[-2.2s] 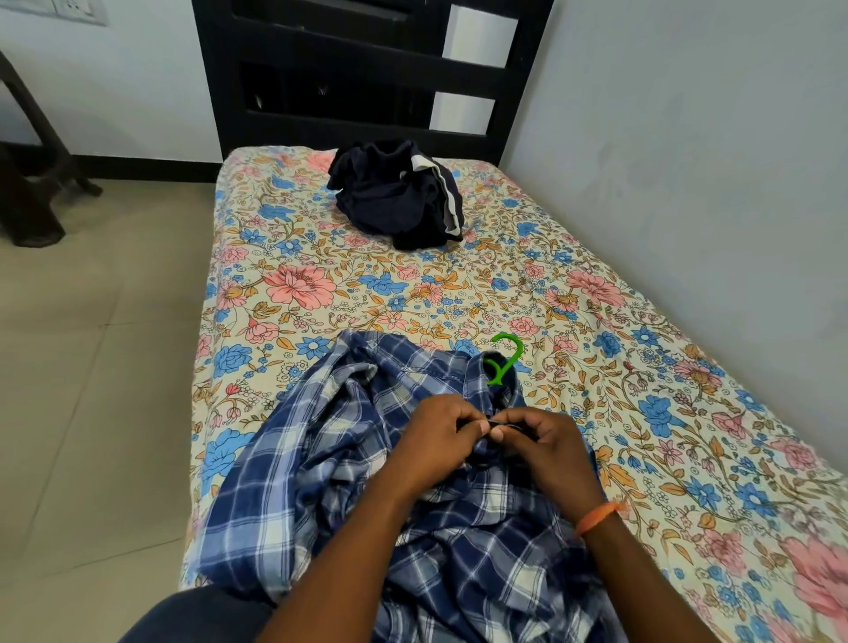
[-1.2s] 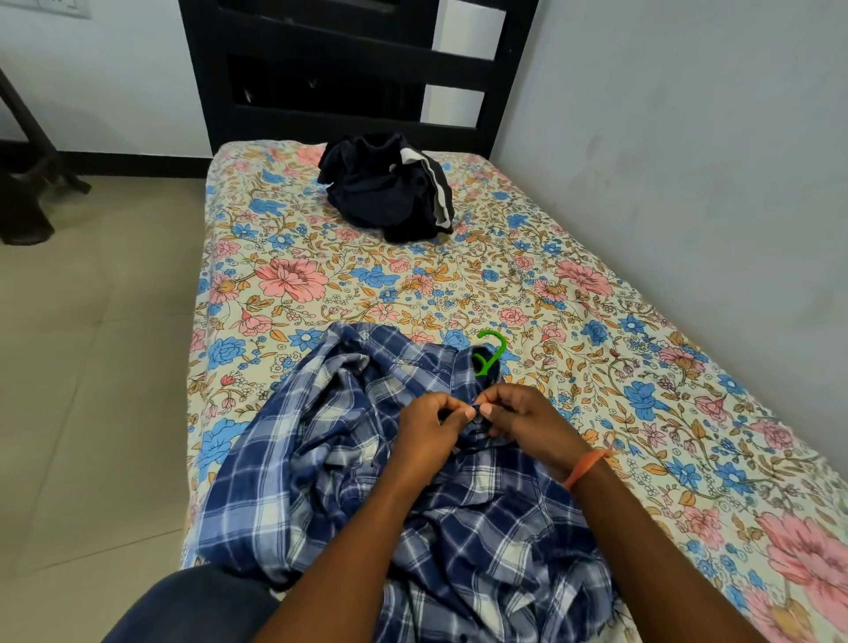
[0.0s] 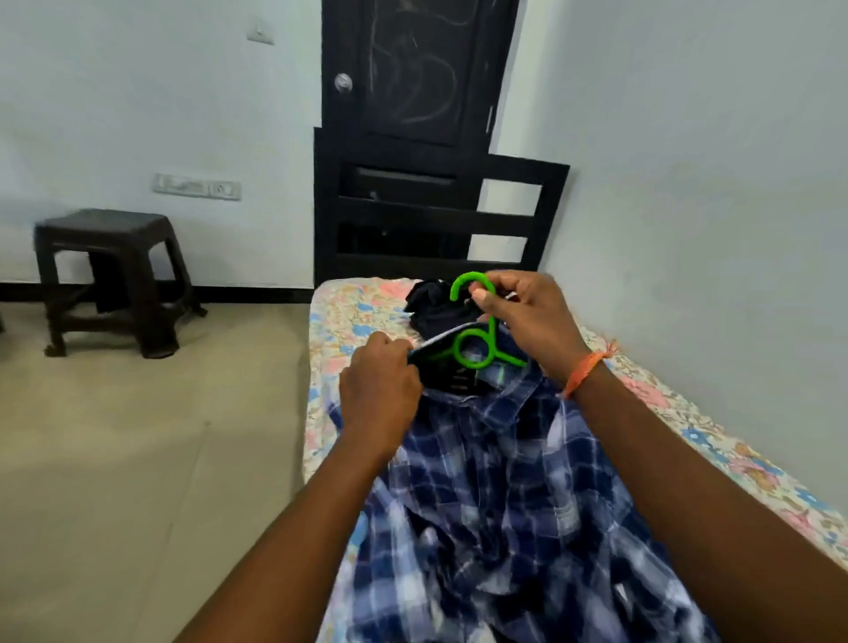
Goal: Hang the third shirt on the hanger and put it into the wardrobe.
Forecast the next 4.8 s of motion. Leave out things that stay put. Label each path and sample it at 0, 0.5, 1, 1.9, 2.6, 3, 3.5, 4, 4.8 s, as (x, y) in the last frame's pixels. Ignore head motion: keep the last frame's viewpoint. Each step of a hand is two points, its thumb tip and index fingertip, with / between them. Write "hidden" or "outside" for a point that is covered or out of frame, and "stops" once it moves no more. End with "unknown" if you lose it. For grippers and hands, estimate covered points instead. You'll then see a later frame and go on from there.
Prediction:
blue plaid shirt: (490, 510) (424, 203) outside hidden hidden hidden hidden hidden hidden
green plastic hanger: (474, 347) (445, 45) outside hidden hidden hidden hidden hidden hidden
left hand: (401, 363)/(403, 359) (419, 92)/(422, 114) outside unknown
right hand: (475, 290)/(465, 292) (459, 23)/(460, 18) outside unknown

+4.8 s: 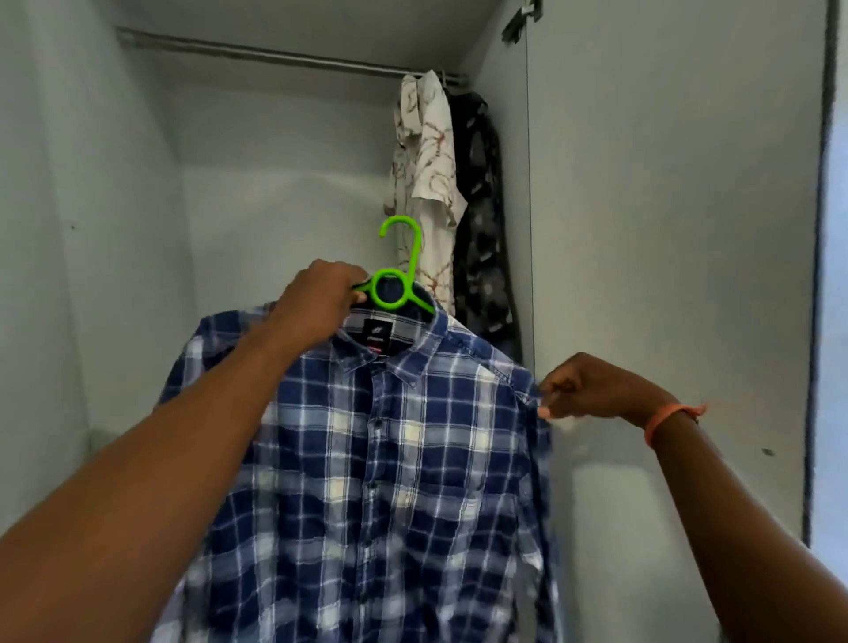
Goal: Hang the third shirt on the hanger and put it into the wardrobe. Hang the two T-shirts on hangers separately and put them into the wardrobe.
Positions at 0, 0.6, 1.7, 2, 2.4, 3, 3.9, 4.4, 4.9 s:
blue plaid shirt: (378, 491) (361, 385) (395, 237) (403, 217) (412, 218) (415, 245) (355, 357) stops
green plastic hanger: (390, 288) (341, 220) (363, 127) (376, 111) (382, 116) (391, 128) hidden hidden hidden
left hand: (356, 296)/(356, 304) (321, 226)/(313, 240) (368, 167)/(363, 154) (377, 152)/(377, 156) (387, 164)/(387, 166) (399, 175)/(400, 167) (81, 493)/(60, 471) unknown
right hand: (540, 417)/(544, 415) (422, 252)/(447, 272) (402, 123)/(415, 118) (409, 110)/(422, 107) (416, 111)/(421, 104) (417, 159)/(417, 130) (94, 486)/(93, 477) outside (229, 591)/(234, 586)

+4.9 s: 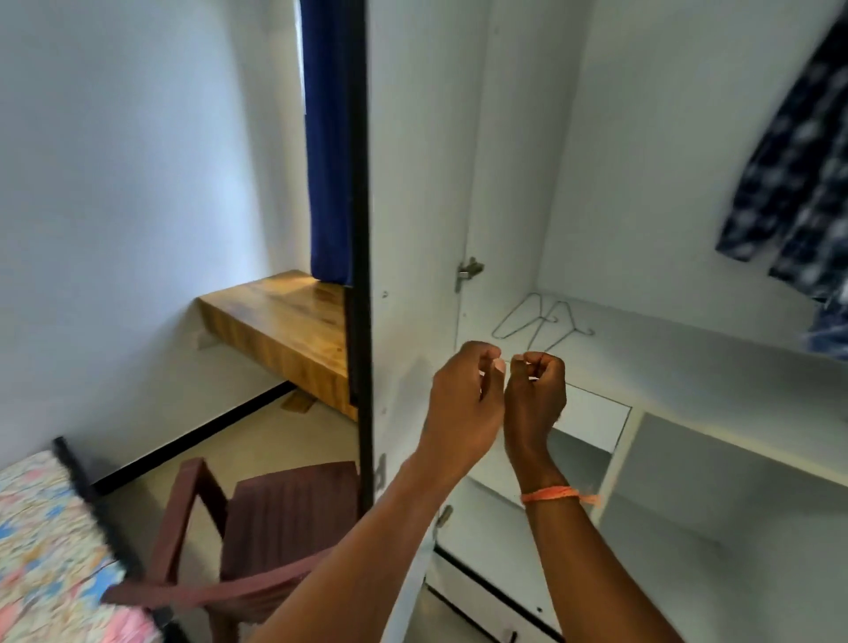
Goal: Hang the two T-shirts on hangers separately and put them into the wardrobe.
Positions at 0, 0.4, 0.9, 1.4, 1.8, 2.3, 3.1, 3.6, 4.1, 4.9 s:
metal wire hanger: (556, 327) (556, 327) (567, 321) (588, 315) (549, 313) (457, 370) outside outside hidden hidden
left hand: (497, 359)/(500, 348) (543, 334)/(543, 334) (546, 352)/(544, 344) (562, 325)/(562, 342) (564, 342)/(531, 319) (469, 407)/(466, 401) outside unknown
right hand: (521, 360)/(525, 358) (581, 331)/(585, 333) (584, 336)/(588, 336) (605, 305)/(607, 309) (582, 304)/(579, 300) (485, 344)/(488, 353) outside outside unknown

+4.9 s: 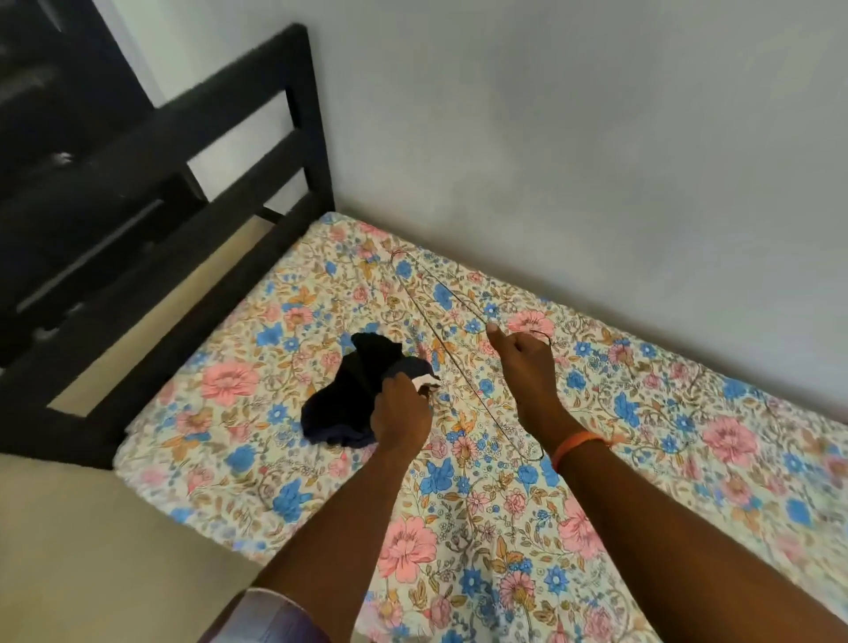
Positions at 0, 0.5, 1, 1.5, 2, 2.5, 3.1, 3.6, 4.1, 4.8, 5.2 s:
metal wire hanger: (466, 351) (454, 369) (490, 384) (494, 380) (649, 269) outside outside outside outside outside outside
navy T-shirt with white lettering: (371, 395) (374, 396) (375, 398) (404, 407) (484, 368) (707, 430) (744, 466) (703, 450) (766, 424) (716, 415) (779, 458)
left hand: (421, 393)/(406, 385) (418, 387)/(401, 381) (435, 418)/(409, 385) (437, 343)/(442, 359) (746, 217)/(682, 229) outside outside outside unknown
right hand: (491, 323)/(517, 359) (470, 352)/(489, 379) (508, 362)/(527, 395) (489, 377)/(512, 390) (642, 296)/(715, 303) outside outside outside outside outside outside

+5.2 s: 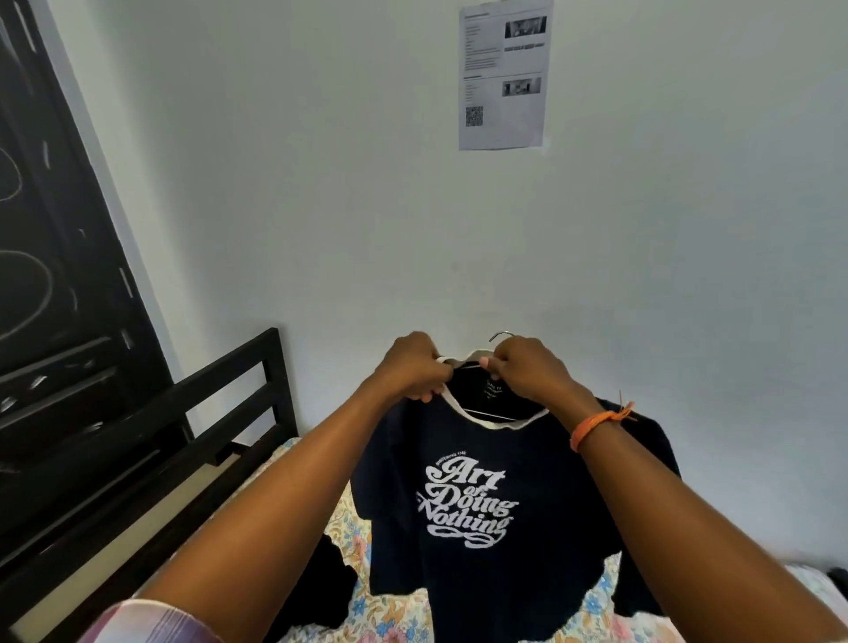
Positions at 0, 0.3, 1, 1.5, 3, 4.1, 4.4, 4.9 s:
metal wire hanger: (493, 371) (498, 377) (518, 388) (553, 385) (627, 412) outside hidden hidden
navy T-shirt with white lettering: (490, 510) (521, 519) (485, 517) (536, 517) (583, 550) outside hidden hidden
left hand: (444, 375)/(444, 384) (449, 372)/(459, 382) (469, 404)/(458, 371) (413, 381)/(420, 388) (549, 377)/(560, 380) outside unknown
right hand: (482, 357)/(497, 377) (480, 379)/(496, 392) (486, 377)/(495, 390) (525, 383)/(533, 394) (624, 370)/(616, 366) outside unknown

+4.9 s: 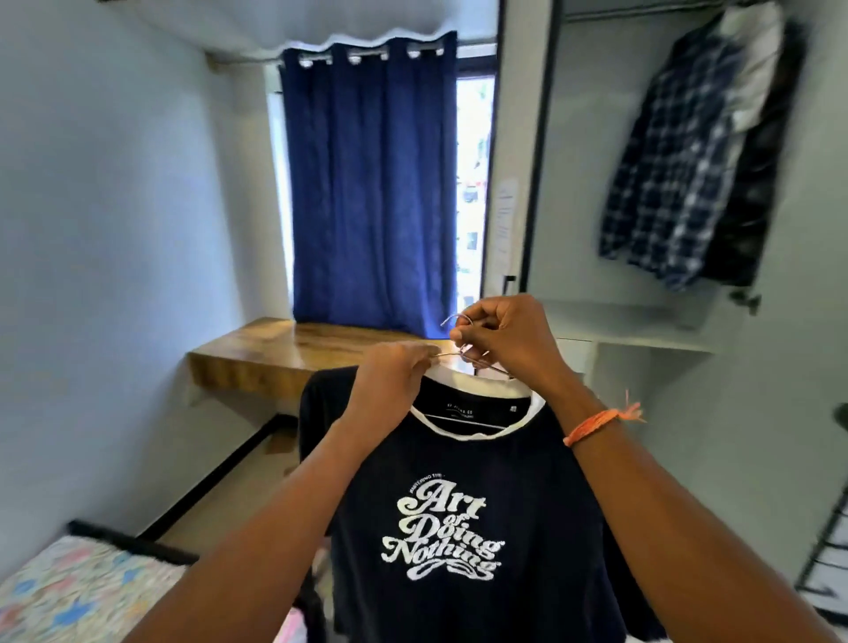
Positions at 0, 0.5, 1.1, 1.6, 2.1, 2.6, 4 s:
metal wire hanger: (466, 366) (639, 312) (658, 244) (650, 162) (654, 100) (670, 45) hidden
navy T-shirt with white lettering: (457, 530) (632, 449) (646, 341) (655, 249) (653, 180) (661, 134) (668, 145)
left hand: (428, 358)/(436, 356) (616, 308)/(620, 306) (644, 240)/(646, 239) (626, 172)/(618, 174) (644, 124)/(641, 119) (664, 78)/(661, 62) (595, 231)/(588, 223)
right hand: (455, 337)/(458, 332) (693, 298)/(696, 320) (726, 254)/(736, 257) (700, 160)/(711, 164) (698, 90)/(702, 85) (709, 39)/(711, 31) (616, 215)/(621, 208)

